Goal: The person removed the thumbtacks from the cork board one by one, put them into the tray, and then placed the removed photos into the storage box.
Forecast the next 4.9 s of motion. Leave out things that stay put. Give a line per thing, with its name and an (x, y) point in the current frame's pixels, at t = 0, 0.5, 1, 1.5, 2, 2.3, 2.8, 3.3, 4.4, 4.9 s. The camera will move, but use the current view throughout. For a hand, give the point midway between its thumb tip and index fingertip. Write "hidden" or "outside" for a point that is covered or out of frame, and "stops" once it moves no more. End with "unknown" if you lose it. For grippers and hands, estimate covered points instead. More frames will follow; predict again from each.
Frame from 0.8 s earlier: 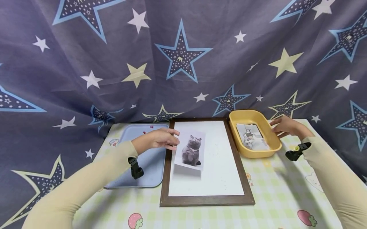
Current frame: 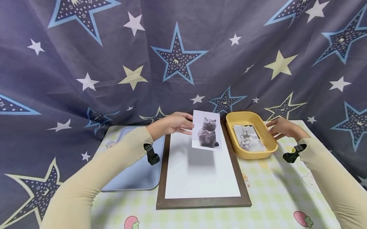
gray cat photo: (206, 130) (220, 125) (229, 121) (236, 123) (237, 126) (238, 129) (239, 131) stops
left hand: (190, 123) (202, 118) (211, 115) (220, 118) (222, 121) (225, 123) (228, 125) (227, 125) (231, 127) (231, 127)

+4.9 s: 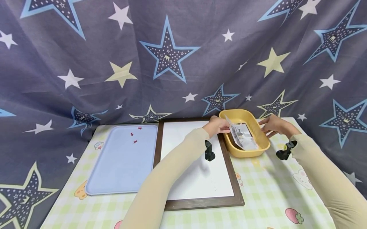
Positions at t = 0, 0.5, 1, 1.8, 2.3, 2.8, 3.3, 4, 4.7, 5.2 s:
gray cat photo: (233, 132) (234, 133) (238, 134) (240, 136) stops

